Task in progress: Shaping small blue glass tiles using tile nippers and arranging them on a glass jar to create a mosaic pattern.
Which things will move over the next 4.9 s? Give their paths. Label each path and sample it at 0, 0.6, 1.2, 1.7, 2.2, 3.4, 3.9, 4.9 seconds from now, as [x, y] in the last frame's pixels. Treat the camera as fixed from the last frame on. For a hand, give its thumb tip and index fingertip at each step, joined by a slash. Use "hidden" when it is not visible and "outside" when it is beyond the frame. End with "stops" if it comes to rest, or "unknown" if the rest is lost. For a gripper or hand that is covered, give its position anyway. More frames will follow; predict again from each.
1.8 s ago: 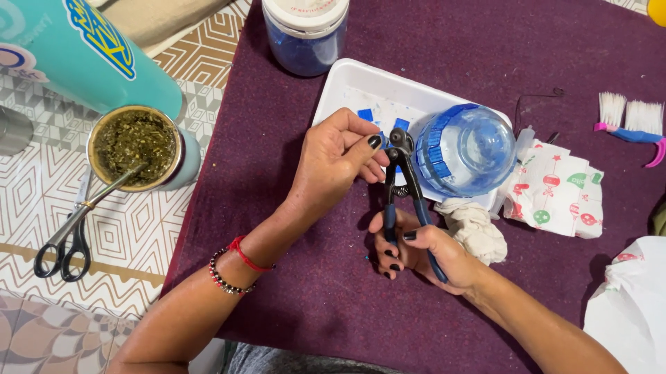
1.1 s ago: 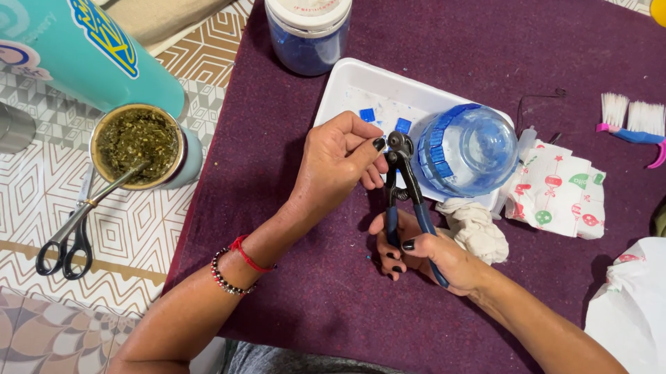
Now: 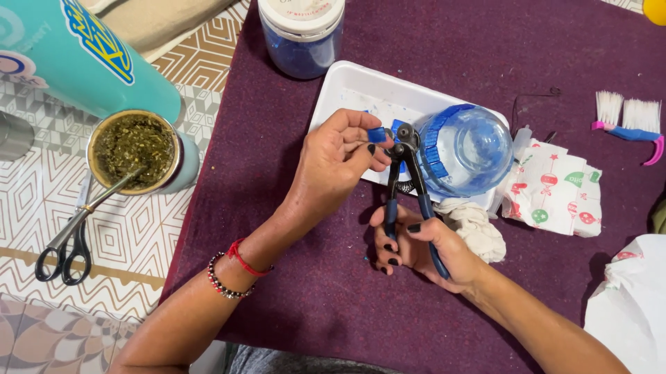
tile nippers with blue handles: [406, 185] [405, 186] [404, 188] [379, 212] [381, 238] [375, 226] stops
small blue glass tile: [377, 135] [372, 125] [369, 116] [340, 97] [391, 153] hidden hidden hidden
clear plastic syringe: [519, 145] [519, 145] [519, 145] [519, 145] [519, 145] [515, 173] [600, 279] [444, 248]
left hand: [371, 146]/[379, 126] [361, 132]/[373, 114] [349, 137]/[369, 107] [339, 99]/[338, 85] [393, 161]/[395, 146] [465, 244]/[464, 238] [448, 242]/[441, 240] [437, 265]/[455, 246]
right hand: [410, 233]/[370, 220] [407, 237]/[370, 224] [406, 235]/[369, 224] [385, 250]/[406, 193] [361, 271]/[388, 213] [521, 197]/[515, 180] [568, 240]/[576, 227] [432, 322]/[426, 270]

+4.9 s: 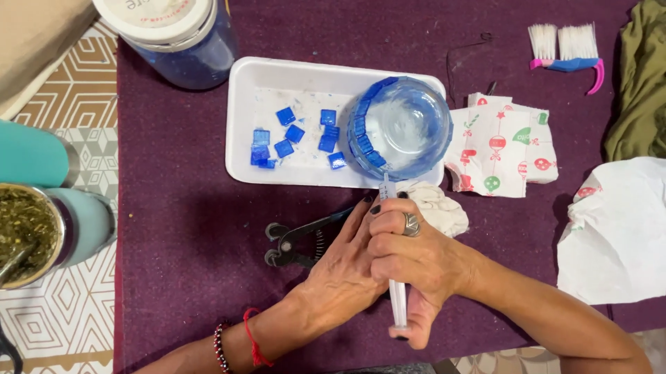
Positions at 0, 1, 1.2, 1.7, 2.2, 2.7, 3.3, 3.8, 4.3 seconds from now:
small blue glass tile: hidden hidden hidden hidden [380, 205] [381, 188] [383, 178] [384, 175] [384, 172]
clear plastic syringe: [393, 249] [394, 243] [395, 238] [435, 246] [426, 227] [436, 228] [434, 207] [431, 201] [427, 199]
left hand: [401, 257]/[413, 233] [397, 261]/[410, 236] [402, 263]/[411, 235] [369, 215]/[382, 200] [369, 210]/[359, 195] [372, 209]/[355, 185] [359, 200]/[359, 179] [362, 204]/[366, 191] [366, 212]/[376, 204]
right hand: [395, 335]/[382, 276] [388, 314]/[384, 277] [389, 306]/[379, 267] [401, 239]/[398, 211] [386, 214]/[387, 189] [408, 190]/[402, 191] [399, 173]/[399, 173] [397, 170]/[401, 170] [394, 169]/[399, 165]

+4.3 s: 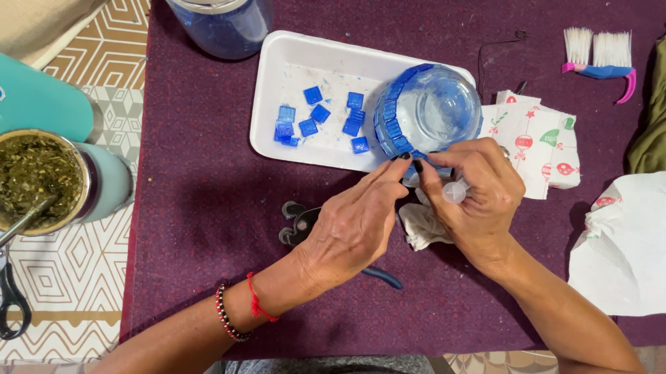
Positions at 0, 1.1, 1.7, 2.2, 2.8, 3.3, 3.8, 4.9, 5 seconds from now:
small blue glass tile: [414, 159] [410, 157] [416, 154] [423, 162] [449, 233] hidden hidden [451, 228] [445, 223]
clear plastic syringe: [455, 190] [468, 185] [450, 198] [469, 191] [488, 239] [466, 219] [487, 162] hidden hidden
crumpled white rag: [425, 223] [425, 223] [425, 223] [425, 223] [430, 224] [441, 230] [454, 226] stops
left hand: [392, 197]/[404, 189] [399, 204]/[400, 199] [399, 203]/[402, 199] [405, 207]/[404, 204] [418, 212]/[438, 209] [427, 225]/[439, 181] [412, 235]/[445, 218] [427, 226]/[432, 199] [423, 220]/[429, 192]
right hand: [423, 157]/[429, 153] [421, 152]/[431, 151] [426, 156]/[431, 151] [435, 160]/[436, 161] [469, 234]/[459, 234] [464, 210]/[443, 220] [509, 190]/[494, 167] [459, 235]/[445, 224] [442, 240]/[433, 210]

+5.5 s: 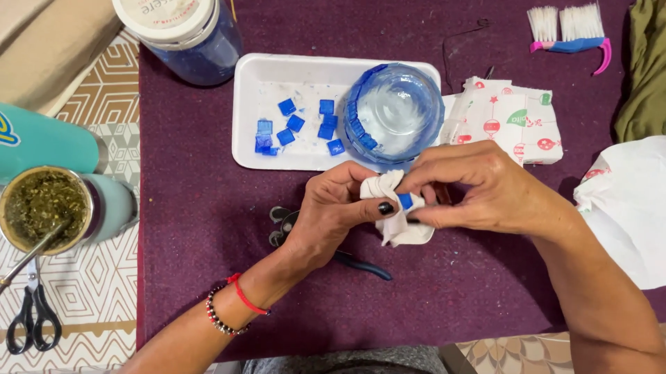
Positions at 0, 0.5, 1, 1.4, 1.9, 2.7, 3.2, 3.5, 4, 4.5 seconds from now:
tile nippers with blue handles: [288, 226] [288, 226] [288, 226] [288, 226] [288, 226] [353, 237] [350, 188] [355, 191] [342, 192] [339, 191]
small blue glass tile: [406, 201] [431, 197] [367, 198] [352, 194] [304, 148] [273, 116] [317, 147] [321, 153] [317, 148] [317, 147]
crumpled white rag: [396, 209] [410, 218] [371, 237] stops
left hand: [389, 206]/[382, 189] [405, 228]/[413, 210] [361, 207]/[339, 187] [339, 195]/[351, 169] [304, 160]/[308, 146] [268, 121]/[270, 119] [310, 151]/[310, 146] [314, 155]/[314, 148] [311, 151]/[310, 145] [310, 150]/[312, 144]
right hand: [408, 217]/[397, 196] [437, 202]/[427, 191] [385, 201]/[380, 188] [374, 187]/[362, 177] [358, 283]/[357, 194] [367, 264]/[355, 206] [359, 249]/[344, 236] [380, 259]/[344, 229] [356, 253]/[333, 233] [356, 245]/[338, 237]

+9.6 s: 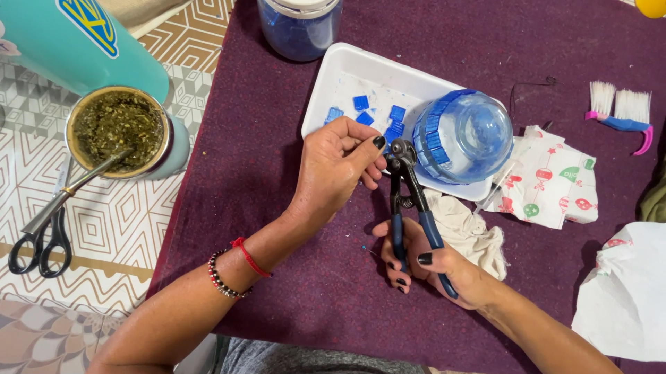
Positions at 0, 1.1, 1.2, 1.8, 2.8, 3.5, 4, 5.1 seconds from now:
left hand: [379, 143]/[378, 141] [376, 142]/[376, 141] [379, 145]/[378, 144] [385, 148]/[381, 148] [382, 151]/[384, 148] [386, 152]/[386, 149] [370, 137]/[385, 126] [379, 154]/[384, 153]
right hand: [421, 260]/[376, 234] [409, 250]/[393, 248] [416, 252]/[390, 243] [419, 259]/[382, 241] [415, 258]/[380, 240] [414, 256]/[383, 243] [419, 256]/[381, 245] [405, 251]/[393, 249]

